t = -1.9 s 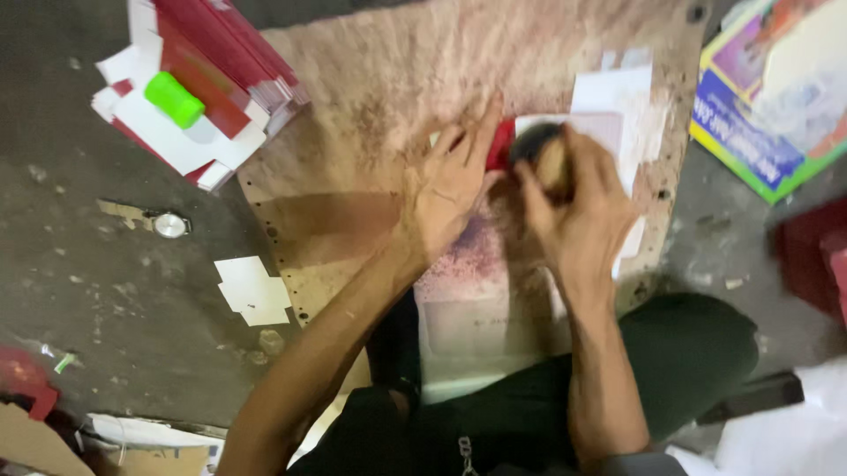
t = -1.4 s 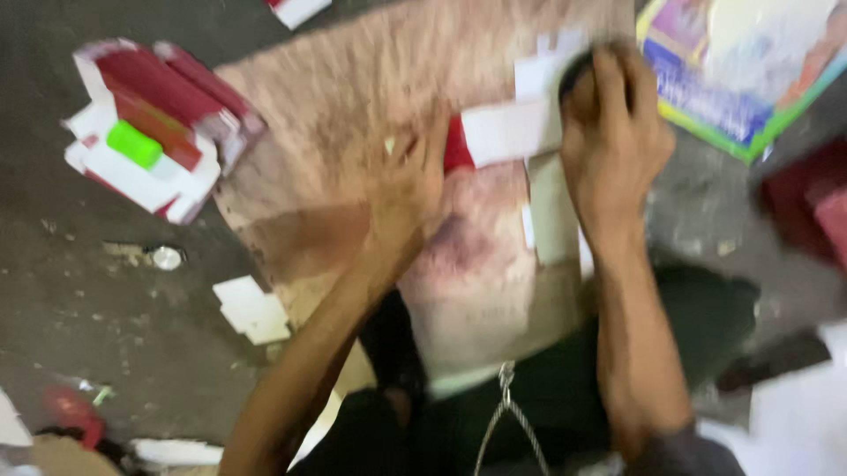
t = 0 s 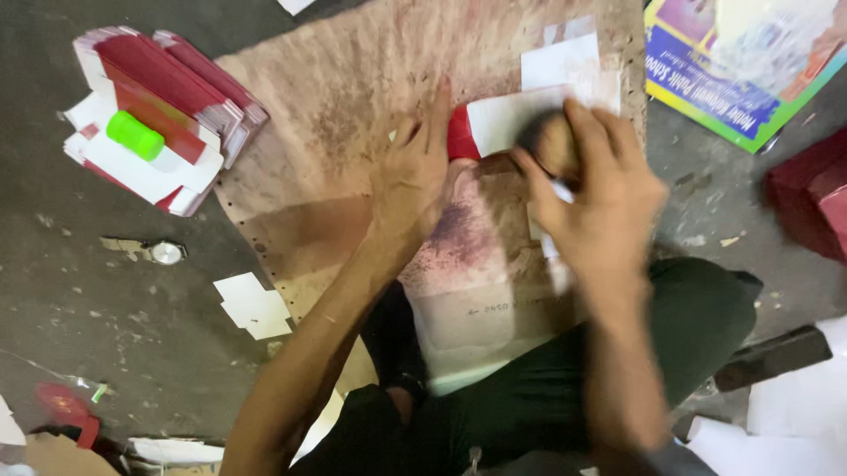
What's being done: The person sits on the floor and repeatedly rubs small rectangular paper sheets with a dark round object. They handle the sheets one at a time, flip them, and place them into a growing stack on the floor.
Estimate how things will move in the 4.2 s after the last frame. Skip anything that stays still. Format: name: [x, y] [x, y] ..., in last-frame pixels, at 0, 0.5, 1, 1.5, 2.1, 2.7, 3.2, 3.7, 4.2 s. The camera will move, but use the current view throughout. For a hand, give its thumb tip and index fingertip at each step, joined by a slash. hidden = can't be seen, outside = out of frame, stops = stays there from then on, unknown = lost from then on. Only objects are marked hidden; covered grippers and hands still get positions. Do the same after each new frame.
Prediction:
dark round rubbing tool with wooden handle: [553, 143] [558, 131] [613, 116] [505, 111] [740, 50] stops
folded red and white carton bundle: [506, 126] [506, 111] [519, 103] [482, 95] [530, 114] [519, 115] [502, 143] [714, 107] [677, 101]
folded red and white carton bundle: hidden hidden hidden hidden hidden hidden [449, 124] [515, 120] [514, 115]
left hand: [468, 159]/[420, 77] [470, 167]/[432, 88] [484, 154]/[448, 72] [473, 144]/[446, 65] [465, 142]/[460, 91] [463, 129]/[458, 93] [495, 151]/[475, 114] [474, 113]/[479, 92] [479, 126]/[485, 102]
right hand: [520, 153]/[554, 97] [537, 119]/[576, 76] [573, 129]/[629, 92] [491, 127]/[519, 84] [551, 137]/[533, 94] [542, 136]/[600, 71] [519, 164]/[599, 69] [720, 159]/[757, 145] [673, 136]/[768, 86]

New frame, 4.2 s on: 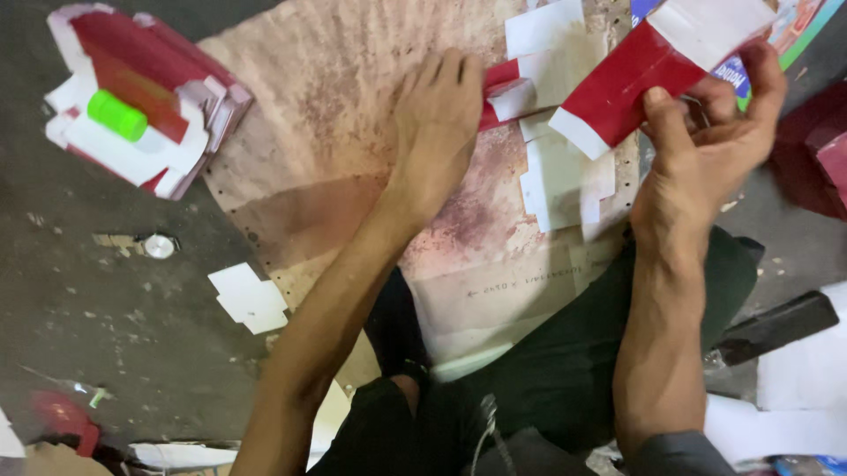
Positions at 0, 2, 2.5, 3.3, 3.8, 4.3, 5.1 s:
folded red and white carton bundle: [659, 71] outside hidden hidden hidden hidden hidden
folded red and white carton bundle: [503, 93] [145, 218] [82, 246] stops
bunch of flat red and white carton sheets: hidden hidden hidden hidden [214, 75] [480, 214] [413, 241]
small bright green cylinder: [116, 115] [116, 115] [116, 115] [116, 115] [144, 133] [179, 150] [179, 150]
left hand: [466, 98]/[470, 73] [102, 213]/[99, 225] unknown
right hand: [656, 106]/[748, 53] [525, 58]/[499, 16] [346, 30]/outside [173, 102]/[129, 34] [204, 74]/[165, 13] [487, 216]/[479, 181] [411, 249]/[453, 201]

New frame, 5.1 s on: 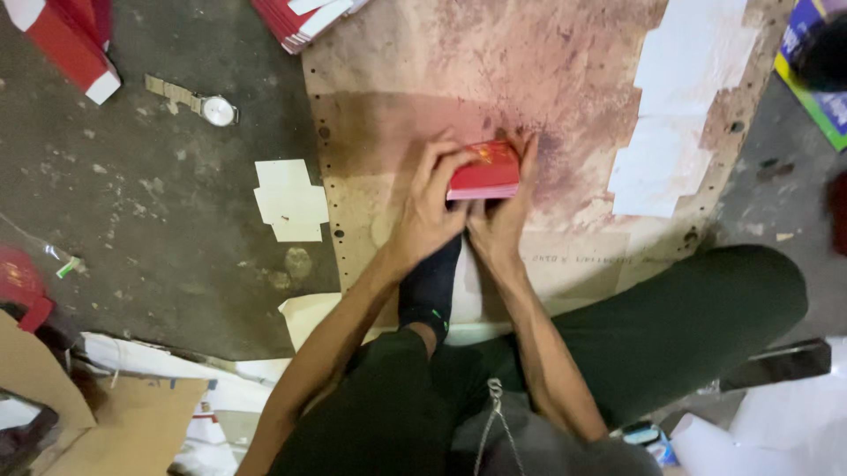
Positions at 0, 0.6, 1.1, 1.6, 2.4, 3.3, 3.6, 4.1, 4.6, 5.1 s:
bunch of flat red and white carton sheets: [483, 172] [478, 193] [486, 175] [491, 190] [525, 163] [586, 139] [588, 148] [587, 139] [580, 137] [577, 148]
left hand: [475, 195]/[476, 155] [461, 193]/[463, 158] [481, 182]/[483, 176] [498, 194]/[497, 159] [507, 191]/[498, 171] [557, 158]/[572, 124] [556, 169]/[548, 112] [522, 197]/[556, 177] [509, 187]/[552, 160] [548, 187]/[546, 178]
right hand: [473, 181]/[538, 141] [482, 186]/[498, 155] [492, 207]/[505, 183] [525, 197]/[531, 184] [548, 179]/[561, 174] [581, 154]/[606, 145] [572, 163]/[629, 147] [586, 171]/[641, 130] [652, 160]/[738, 144] [773, 154]/[773, 167]

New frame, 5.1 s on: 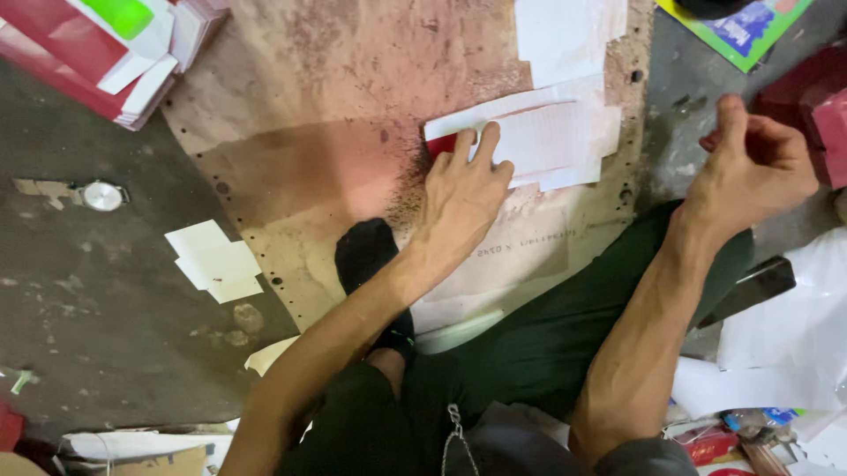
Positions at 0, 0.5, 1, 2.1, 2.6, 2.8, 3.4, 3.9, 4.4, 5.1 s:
dark round rubbing tool with wooden handle: [715, 7] hidden hidden outside [715, 101] [626, 164] [576, 135] [610, 124] [548, 130] [562, 141]
bunch of flat red and white carton sheets: [519, 138] [532, 134] [523, 119] [526, 152] [522, 151] [533, 133] [524, 129] [506, 126] [544, 123] [527, 105]
left hand: [497, 185]/[493, 175] [496, 190]/[532, 148] [496, 187]/[535, 133] [481, 194]/[495, 155] [504, 191]/[503, 130] [510, 190]/[495, 107] [508, 183]/[503, 109] [492, 176]/[522, 148] [493, 181]/[491, 99] [501, 172]/[490, 85]
right hand: [738, 100]/[741, 114] [566, 161]/[608, 137] [561, 150]/[615, 107] outside [680, 71]/[701, 54] [582, 167]/[622, 126] [550, 166]/[586, 126] [596, 147]/[614, 115] [540, 173]/[582, 137] [543, 142]/[570, 101]

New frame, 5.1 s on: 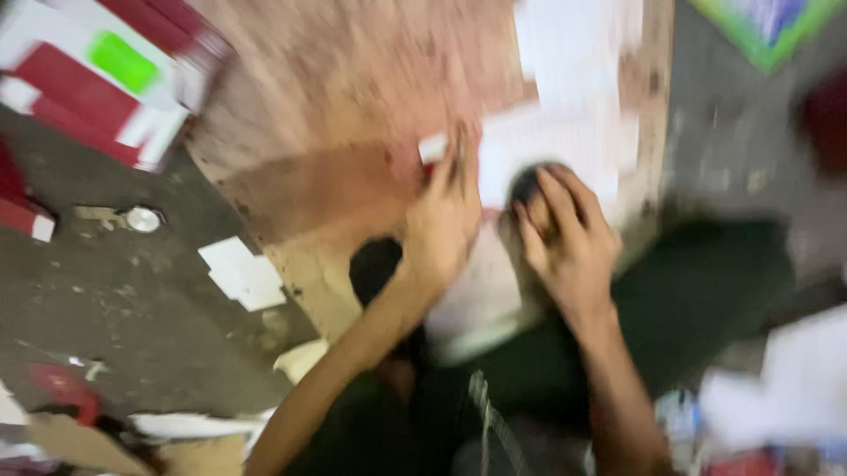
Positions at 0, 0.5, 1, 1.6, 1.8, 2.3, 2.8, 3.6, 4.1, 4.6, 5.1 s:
dark round rubbing tool with wooden handle: [540, 196] [603, 214] [575, 179] [537, 214] [555, 202] [748, 76] stops
bunch of flat red and white carton sheets: [513, 152] [504, 163] [509, 165] [516, 167] [522, 163] [533, 191] [518, 188] [551, 186] [556, 158] [531, 195] [472, 340]
left hand: [493, 216]/[474, 137] [472, 214]/[522, 183] [472, 225]/[517, 192] [497, 221]/[471, 142] [503, 219]/[488, 155] [481, 216]/[487, 196] [461, 206]/[492, 167] [506, 200]/[522, 131] [506, 176]/[527, 122] [506, 227]/[513, 178] [439, 329]/[455, 302]
right hand: [529, 190]/[549, 153] [587, 202]/[612, 163] [577, 199]/[613, 192] [519, 224]/[554, 196] [561, 209]/[609, 184] [549, 221]/[533, 185] [512, 269]/[552, 208] [522, 241]/[571, 178] [514, 276]/[581, 220] [542, 262]/[571, 228] [505, 334]/[506, 312]

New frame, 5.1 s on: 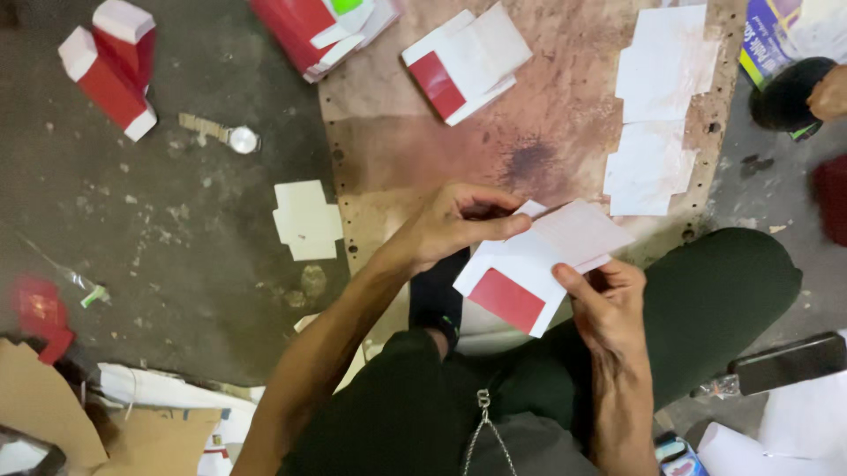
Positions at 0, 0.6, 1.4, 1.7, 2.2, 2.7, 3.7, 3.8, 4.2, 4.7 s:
bunch of flat red and white carton sheets: [536, 262] [490, 273] [511, 263] [513, 253] [499, 207] [496, 205] [466, 174] [489, 192] [458, 180] [445, 158]
left hand: [525, 226]/[534, 214] [494, 205]/[477, 236] [461, 243]/[471, 215] [504, 193]/[513, 183] [483, 219]/[475, 198] [472, 220]/[479, 188] [454, 202]/[451, 183] [451, 191]/[452, 169] [446, 228]/[447, 206] [438, 198]/[444, 175]
right hand: [561, 270]/[562, 251] [517, 275]/[520, 272] [534, 281]/[535, 262] [535, 268]/[537, 251] [503, 225]/[511, 220] [495, 211]/[510, 202] [519, 220]/[520, 208] [517, 205]/[512, 194] [508, 213]/[506, 210] [495, 219]/[509, 196]

